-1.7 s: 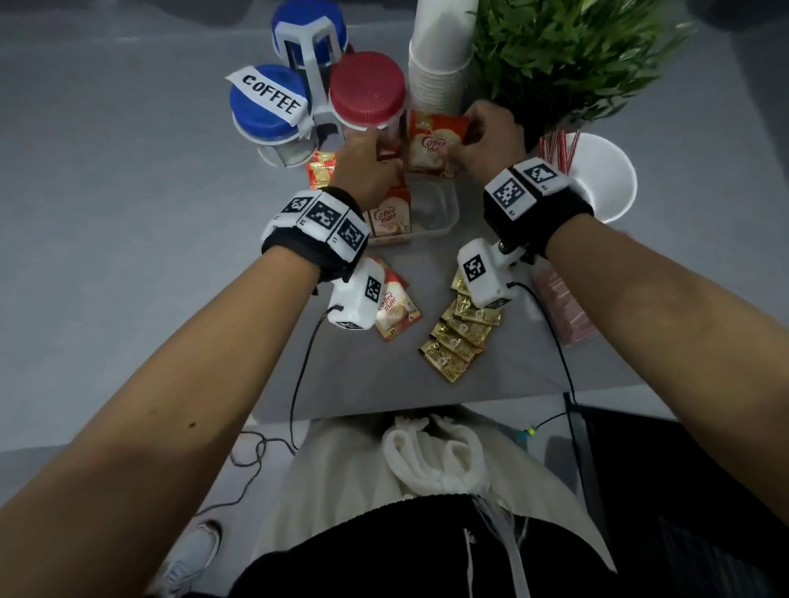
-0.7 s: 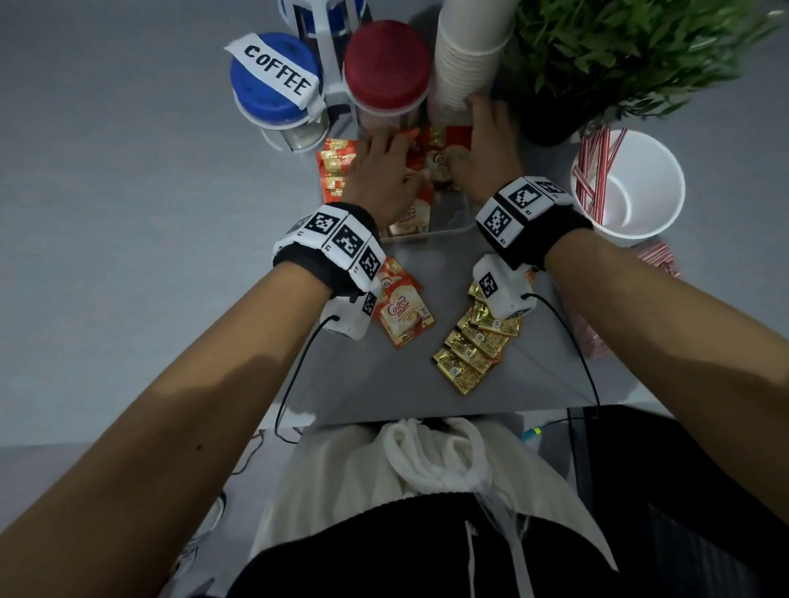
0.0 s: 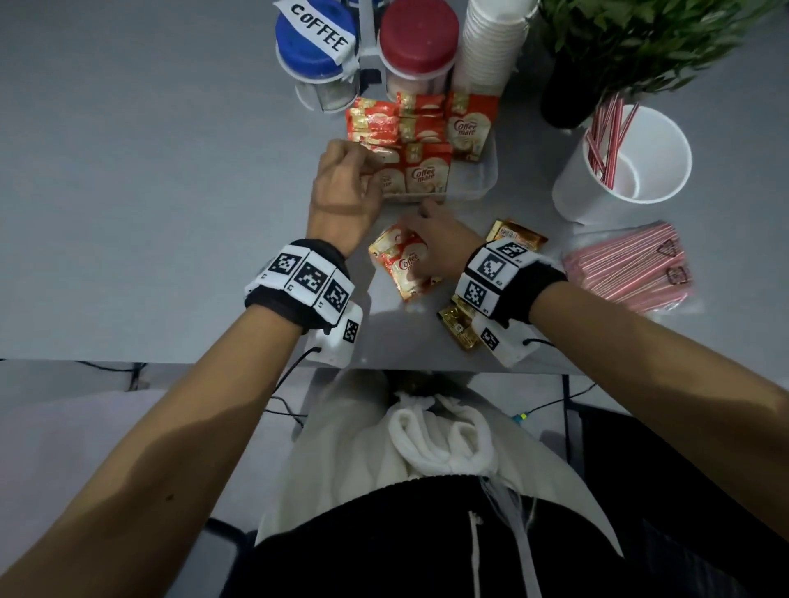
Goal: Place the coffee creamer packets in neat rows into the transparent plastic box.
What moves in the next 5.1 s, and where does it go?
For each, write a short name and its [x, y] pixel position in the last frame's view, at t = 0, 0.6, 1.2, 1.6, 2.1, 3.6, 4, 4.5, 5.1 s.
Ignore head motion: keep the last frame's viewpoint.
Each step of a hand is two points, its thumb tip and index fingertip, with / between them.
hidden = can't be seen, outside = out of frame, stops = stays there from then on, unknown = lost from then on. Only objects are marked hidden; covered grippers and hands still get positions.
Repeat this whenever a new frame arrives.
orange Coffee-mate creamer packet: [402, 256] [400, 205] [359, 205] [384, 206] [453, 219] [450, 202] [452, 192] hidden hidden
orange Coffee-mate creamer packet: [408, 247] [408, 247] [397, 242] [426, 221] [467, 224] [475, 210] [476, 202] [482, 143] [476, 125]
left hand: [370, 182]/[376, 172] [393, 203]/[383, 212] [346, 206]/[347, 205] [371, 206]/[382, 194] [463, 219]/[465, 210] [444, 191]/[448, 183] [454, 191]/[452, 178] [470, 133]/[465, 118] [440, 149]/[435, 123]
right hand: [410, 274]/[401, 227] [404, 197]/[406, 191] [396, 252]/[409, 229] [439, 217]/[434, 217] [491, 216]/[497, 208] [476, 209]/[495, 209] [495, 192]/[486, 197] [486, 158]/[491, 149] [495, 128]/[501, 114]

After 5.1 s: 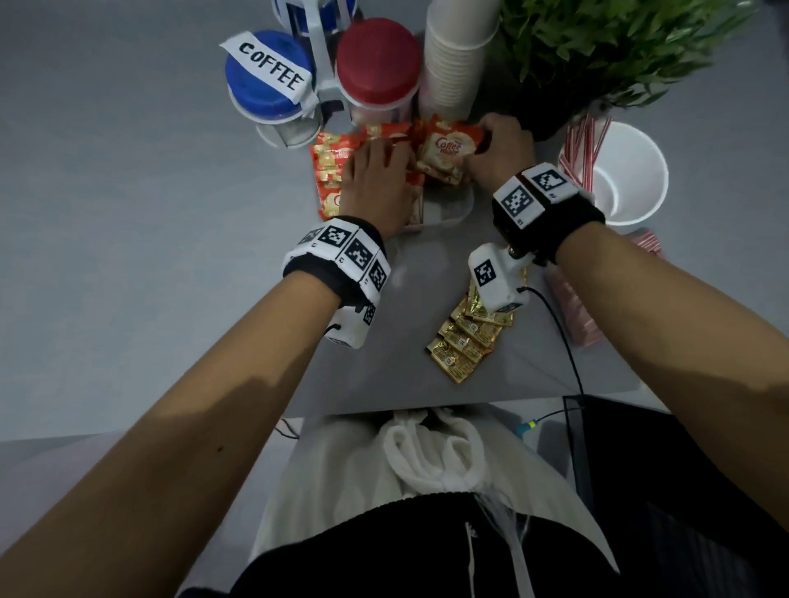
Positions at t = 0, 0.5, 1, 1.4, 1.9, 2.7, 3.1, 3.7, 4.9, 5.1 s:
orange Coffee-mate creamer packet: [446, 150] [437, 165] [437, 190] stops
orange and gold creamer packet: [494, 269] [494, 269] [494, 269] [494, 269] [494, 269] [494, 269] [496, 266] [499, 253] [442, 254] [440, 256]
orange and gold creamer packet: [489, 313] [489, 313] [489, 313] [489, 313] [489, 313] [489, 313] [489, 313] [489, 313] [509, 281] [511, 271]
left hand: [412, 180]/[403, 151] [406, 186]/[398, 155] [400, 194]/[400, 164] [410, 194]/[400, 159] [427, 177]/[413, 136] [435, 180]/[424, 136] [476, 257]/[472, 246] [472, 283]/[461, 249] [436, 257]/[441, 249] [433, 254]/[439, 241]
right hand: [465, 154]/[471, 137] [444, 158]/[449, 130] [446, 199]/[444, 154] [457, 171]/[460, 123] [451, 170]/[465, 114] [464, 192]/[488, 129] [494, 278]/[486, 255] [508, 256]/[506, 246] [518, 278]/[504, 268] [509, 268]/[505, 255]

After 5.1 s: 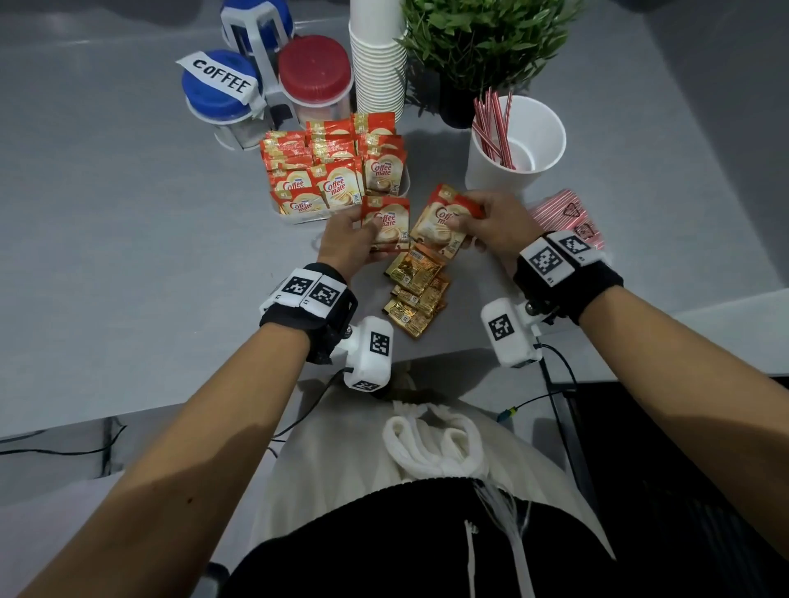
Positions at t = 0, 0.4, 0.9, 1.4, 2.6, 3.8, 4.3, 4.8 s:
orange and gold creamer packet: [445, 222] [415, 232] [387, 223] [371, 230] hidden hidden hidden hidden
orange and gold creamer packet: [414, 270] [414, 270] [414, 270] [403, 273] [394, 221] [380, 171] [379, 171] [375, 178]
left hand: [378, 219]/[384, 211] [387, 214]/[402, 223] [385, 235]/[381, 217] [371, 240]/[367, 225] [378, 202]/[379, 203] [347, 182]/[343, 149] [348, 185]/[343, 157] [360, 178]/[350, 143]
right hand: [445, 223]/[442, 215] [419, 230]/[430, 221] [417, 241]/[413, 227] [424, 274]/[392, 258] [399, 223]/[402, 218] [392, 170]/[391, 154] [395, 163]/[390, 148] [376, 180]/[367, 138]

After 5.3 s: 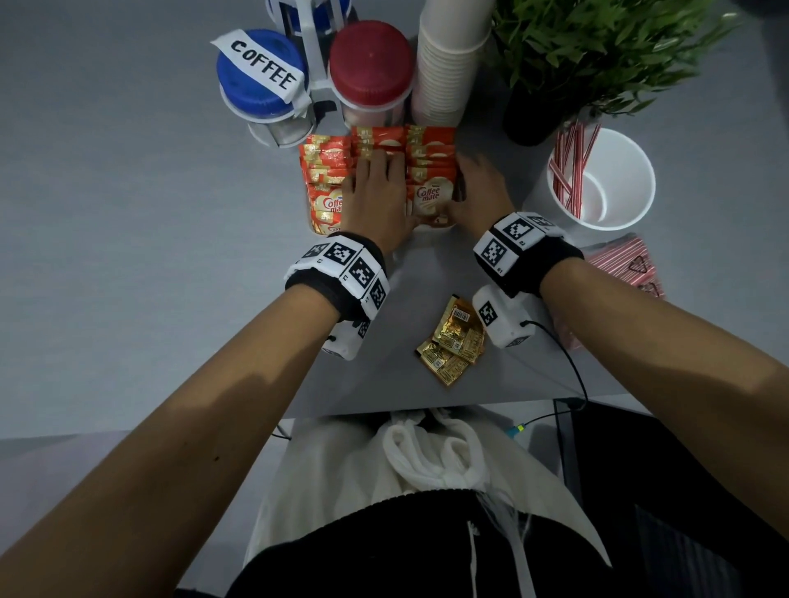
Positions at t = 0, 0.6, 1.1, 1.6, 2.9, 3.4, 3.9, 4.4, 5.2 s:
orange and gold creamer packet: [460, 328] [460, 328] [456, 325] [468, 281] [415, 265] [429, 237] hidden hidden hidden
orange and gold creamer packet: [440, 363] [440, 363] [440, 363] [440, 363] [452, 292] [450, 250] [439, 193] [429, 204] hidden
left hand: [422, 211]/[396, 150] [430, 204]/[412, 151] [430, 298]/[433, 296] [454, 303]/[450, 287] [414, 269]/[418, 249] [433, 237]/[435, 218] [391, 198]/[391, 175] [386, 204]/[385, 182] [351, 236]/[316, 207]
right hand: [439, 205]/[446, 163] [457, 206]/[464, 158] [452, 349]/[451, 306] [470, 289]/[468, 284] [444, 292]/[455, 274] [457, 238]/[467, 238] [459, 172]/[459, 164] [434, 205]/[427, 183] [369, 218]/[371, 195]

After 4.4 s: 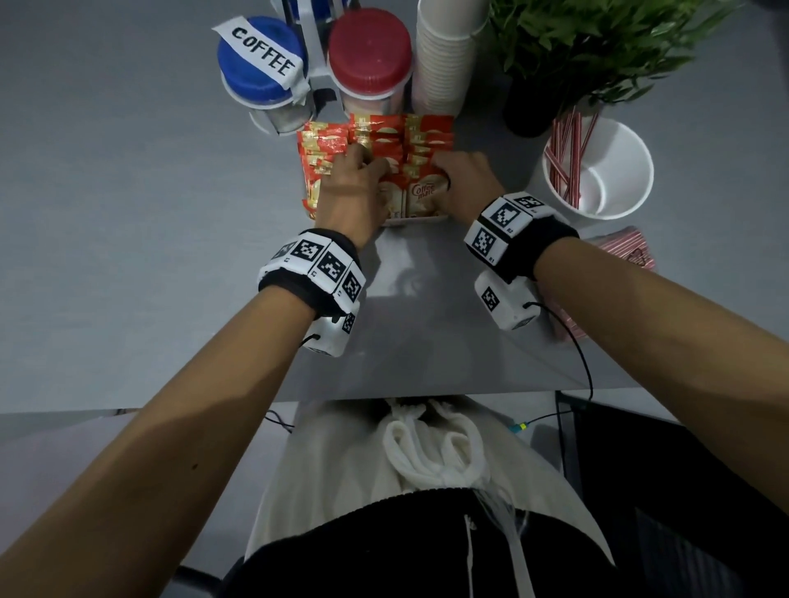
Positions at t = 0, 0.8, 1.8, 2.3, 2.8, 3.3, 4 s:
left hand: [383, 191]/[383, 170] [346, 222]/[312, 194] [371, 192]/[373, 168] [372, 184]/[374, 167] [356, 181]/[359, 158] [330, 188]/[325, 168] [340, 205]/[336, 165]
right hand: [431, 194]/[425, 173] [364, 204]/[367, 182] [427, 194]/[411, 187] [430, 194]/[425, 161] [432, 197]/[431, 151] [391, 189]/[393, 162] [398, 195]/[405, 158]

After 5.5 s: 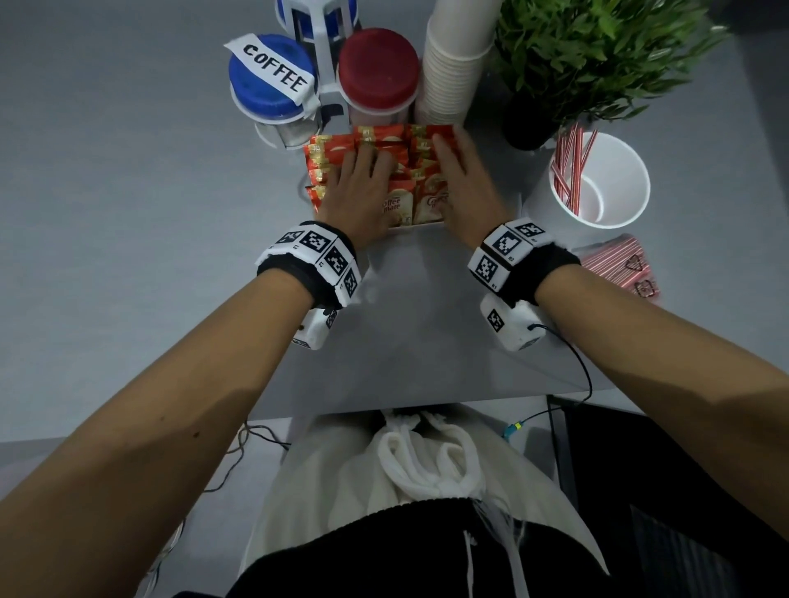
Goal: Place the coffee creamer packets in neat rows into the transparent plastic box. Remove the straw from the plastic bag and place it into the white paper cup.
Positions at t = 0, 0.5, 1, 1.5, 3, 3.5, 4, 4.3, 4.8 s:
clear plastic bag of red striped straws: [609, 275] [609, 275] [609, 275] [609, 275] [609, 275] [608, 294] [594, 292] [582, 297] [585, 288]
left hand: [394, 212]/[388, 160] [418, 201]/[406, 166] [418, 203]/[411, 164] [413, 199]/[413, 153] [460, 217]/[463, 207] [586, 274]/[584, 272] [599, 298]/[600, 252] [591, 306]/[563, 269] [597, 309]/[586, 256]
right hand: [446, 204]/[438, 139] [449, 184]/[456, 139] [451, 180]/[443, 167] [444, 198]/[434, 167] [544, 202]/[535, 196] [675, 257]/[668, 257] [627, 299]/[641, 281] [613, 307]/[628, 290] [615, 310]/[611, 295]

